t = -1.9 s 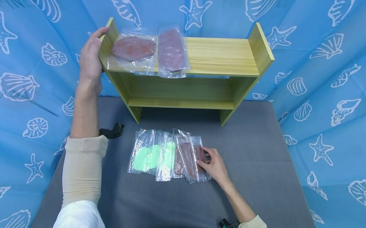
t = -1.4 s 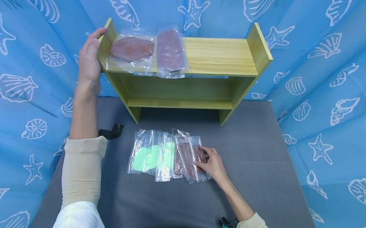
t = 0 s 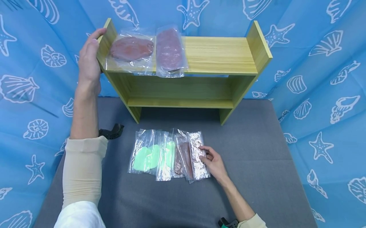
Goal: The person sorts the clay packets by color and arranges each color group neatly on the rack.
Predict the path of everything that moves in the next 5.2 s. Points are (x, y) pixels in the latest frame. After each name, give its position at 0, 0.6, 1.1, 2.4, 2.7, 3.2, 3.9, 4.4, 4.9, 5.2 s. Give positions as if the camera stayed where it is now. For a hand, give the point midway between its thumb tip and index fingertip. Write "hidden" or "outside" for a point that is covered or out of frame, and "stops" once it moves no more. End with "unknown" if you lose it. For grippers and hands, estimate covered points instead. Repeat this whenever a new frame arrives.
small oval brown clay packet: (198, 156) (199, 150) (201, 146) (215, 128) (218, 124) (224, 116) (235, 106) (248, 87) (247, 69) (243, 58)
right hand: (202, 152) (204, 149) (207, 146) (224, 128) (227, 125) (234, 120) (247, 110) (261, 90) (259, 74) (255, 61)

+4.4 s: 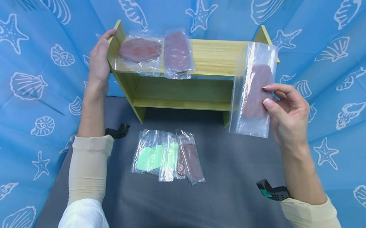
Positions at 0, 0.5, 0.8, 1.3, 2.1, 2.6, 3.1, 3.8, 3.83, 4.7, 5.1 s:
small oval brown clay packet: (255, 91) (255, 73) (252, 62) (238, 52) (216, 51) (209, 52) (208, 54) stops
right hand: (269, 93) (266, 77) (263, 65) (248, 53) (225, 49) (216, 49) (216, 50) (222, 48) (222, 49) (236, 65) (236, 81)

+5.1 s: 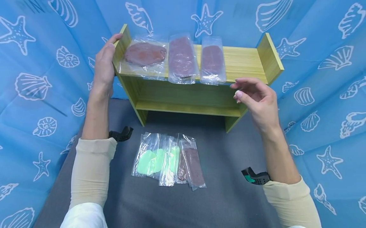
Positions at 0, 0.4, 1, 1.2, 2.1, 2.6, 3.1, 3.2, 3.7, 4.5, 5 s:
right hand: (241, 86) (236, 106) (227, 121) (224, 127) (214, 145) (209, 151) (204, 155) (204, 155) (201, 159) (196, 161) (194, 161)

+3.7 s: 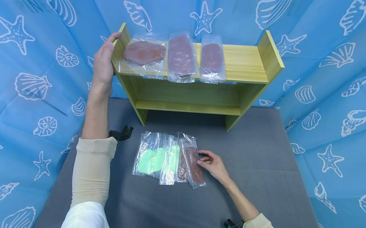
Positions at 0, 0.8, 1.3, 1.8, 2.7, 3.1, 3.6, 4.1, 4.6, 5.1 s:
rectangular brown clay packet: (193, 163) (194, 163) (193, 163) (192, 163) (194, 164) (195, 162) (202, 154) (211, 145) (218, 141) (227, 135)
right hand: (202, 158) (196, 160) (195, 160) (197, 160) (199, 162) (202, 160) (210, 153) (219, 144) (228, 140) (237, 135)

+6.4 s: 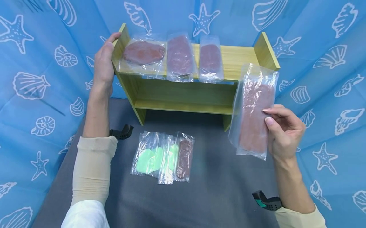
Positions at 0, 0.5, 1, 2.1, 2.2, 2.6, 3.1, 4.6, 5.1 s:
rectangular brown clay packet: (255, 114) (259, 91) (254, 72) (236, 62) (234, 62) (231, 61) (229, 61) stops
right hand: (269, 113) (273, 89) (267, 69) (244, 55) (243, 55) (239, 54) (236, 53) (246, 81) (239, 98)

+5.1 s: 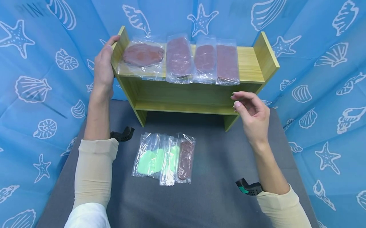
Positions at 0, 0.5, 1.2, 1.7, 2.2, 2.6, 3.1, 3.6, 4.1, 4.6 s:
right hand: (239, 98) (227, 115) (217, 130) (211, 138) (205, 143) (201, 146) (197, 150) (193, 152) (190, 153) (190, 153)

